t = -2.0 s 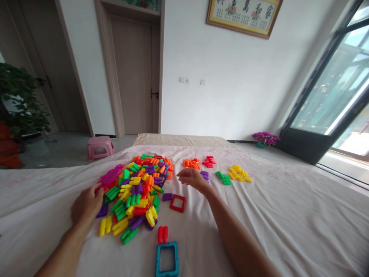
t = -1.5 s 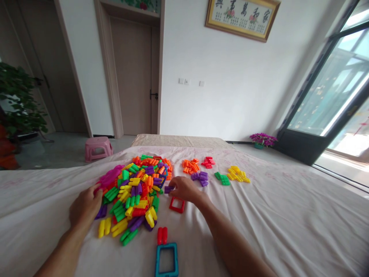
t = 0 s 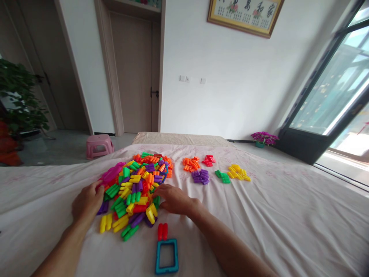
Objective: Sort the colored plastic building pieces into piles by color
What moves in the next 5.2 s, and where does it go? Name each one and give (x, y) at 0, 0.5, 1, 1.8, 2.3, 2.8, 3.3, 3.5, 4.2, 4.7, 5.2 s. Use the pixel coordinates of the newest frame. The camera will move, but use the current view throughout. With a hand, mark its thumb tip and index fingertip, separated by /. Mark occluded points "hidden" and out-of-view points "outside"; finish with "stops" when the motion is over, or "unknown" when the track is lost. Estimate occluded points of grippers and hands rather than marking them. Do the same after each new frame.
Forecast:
green plastic building piece: (157, 201) (178, 176) (218, 174) hidden hidden hidden hidden hidden hidden hidden hidden
small green plastic building piece: hidden (156, 209) (156, 209) (157, 208) (193, 171) (215, 178) stops
yellow plastic building piece: (152, 212) (152, 212) (152, 212) (152, 212) (152, 212) (152, 212) (152, 212) (152, 212) (190, 169) (236, 169) hidden
right hand: (162, 205)/(152, 199) (177, 178)/(177, 177) (220, 171)/(218, 169) (159, 211)/(156, 206) (197, 175)/(197, 175) (218, 173)/(218, 173) (171, 194)/(169, 191) (159, 210)/(155, 199) (192, 170)/(190, 168) (234, 171)/(235, 168) (198, 168)/(195, 164)

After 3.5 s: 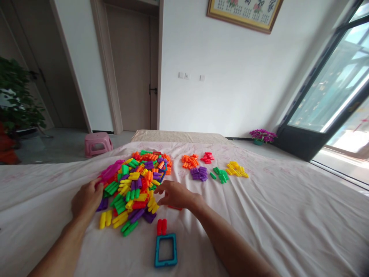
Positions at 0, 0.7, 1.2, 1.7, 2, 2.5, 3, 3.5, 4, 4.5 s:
yellow plastic building piece: (153, 205) (189, 166) (234, 166) hidden hidden hidden hidden hidden hidden hidden
red plastic building piece: (162, 227) (162, 227) (162, 227) (162, 227) (162, 227) (160, 229) (179, 167) (211, 163) (213, 167) (213, 167)
green plastic building piece: hidden hidden hidden hidden hidden hidden (157, 176) (157, 176) (157, 176) (162, 182)
right hand: (158, 206)/(154, 195) (191, 167)/(189, 165) (232, 168)/(233, 165) (197, 166)/(193, 162) (165, 204)/(159, 199) (166, 229)/(159, 228) (179, 171)/(183, 172) (209, 163)/(211, 159) (179, 174)/(176, 171) (160, 187)/(163, 186)

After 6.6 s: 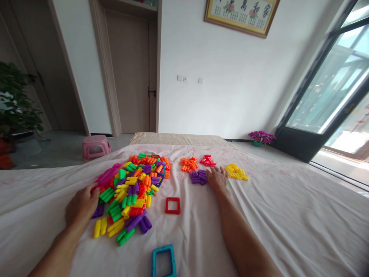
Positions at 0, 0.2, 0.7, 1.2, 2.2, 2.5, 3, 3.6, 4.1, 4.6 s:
yellow plastic building piece: (149, 201) (149, 201) (149, 201) (149, 203) (206, 164) (231, 169) hidden hidden hidden hidden
purple plastic building piece: (155, 181) (155, 181) (155, 181) (155, 181) (155, 181) (155, 181) (155, 181) (155, 181) (155, 181) (151, 203)
right hand: (209, 170)/(210, 167) (204, 167)/(202, 164) (150, 206)/(147, 196) (147, 213)/(148, 200) (204, 168)/(208, 164) (231, 172)/(234, 168) (215, 169)/(210, 164) (163, 195)/(158, 179) (159, 195)/(154, 188) (151, 207)/(150, 197)

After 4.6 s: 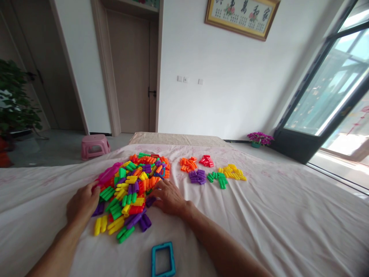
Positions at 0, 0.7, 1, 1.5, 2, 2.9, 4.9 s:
purple plastic building piece: (150, 202) (151, 203) (176, 176) (188, 175) (189, 175) hidden hidden
purple plastic building piece: (145, 222) (145, 222) (145, 222) (145, 222) (144, 224) (183, 175) hidden
purple plastic building piece: hidden hidden (135, 219) (135, 219) (135, 219) (135, 219) (147, 190)
purple plastic building piece: hidden hidden hidden hidden hidden (128, 224) (147, 196)
left hand: (97, 185)/(97, 184) (97, 185)/(96, 184) (97, 185)/(97, 184) (97, 185)/(96, 184) (97, 185)/(97, 184) (97, 185)/(97, 184) (141, 190)/(143, 186)
right hand: (151, 205)/(150, 196) (155, 206)/(151, 200) (179, 176)/(177, 176) (191, 170)/(188, 169) (140, 226)/(151, 212) (181, 176)/(180, 174) (152, 197)/(148, 196)

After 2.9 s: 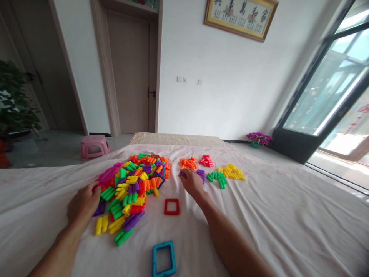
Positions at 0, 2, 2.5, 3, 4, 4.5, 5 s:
purple plastic building piece: (135, 219) (148, 190) (170, 179) (188, 175) hidden hidden hidden
purple plastic building piece: (129, 224) (147, 196) (145, 199) (149, 206) (153, 201) (189, 175) hidden
left hand: (98, 185)/(97, 184) (142, 190)/(144, 186) (139, 188)/(141, 188) (91, 184)/(92, 182) (99, 185)/(99, 183) stops
right hand: (181, 176)/(180, 174) (152, 197)/(149, 196) (174, 179)/(171, 180) (191, 170)/(188, 168) (153, 202)/(146, 198) (194, 174)/(190, 166) (174, 184)/(166, 182)

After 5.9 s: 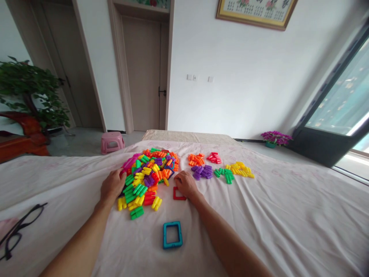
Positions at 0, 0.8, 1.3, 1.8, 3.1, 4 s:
dark blue square frame tile: (168, 172) (170, 168) (171, 176) (169, 182) (166, 188) (166, 175)
light blue square frame tile: hidden hidden hidden (169, 185) (169, 184) (175, 174)
left hand: (124, 172)/(123, 169) (124, 173)/(124, 169) (125, 173)/(125, 170) (124, 173)/(124, 170) (161, 188)/(163, 187) (161, 175)/(161, 176)
right hand: (178, 180)/(174, 182) (173, 173)/(172, 168) (179, 181)/(173, 176) (176, 176)/(171, 169) (173, 184)/(172, 183) (173, 169)/(173, 175)

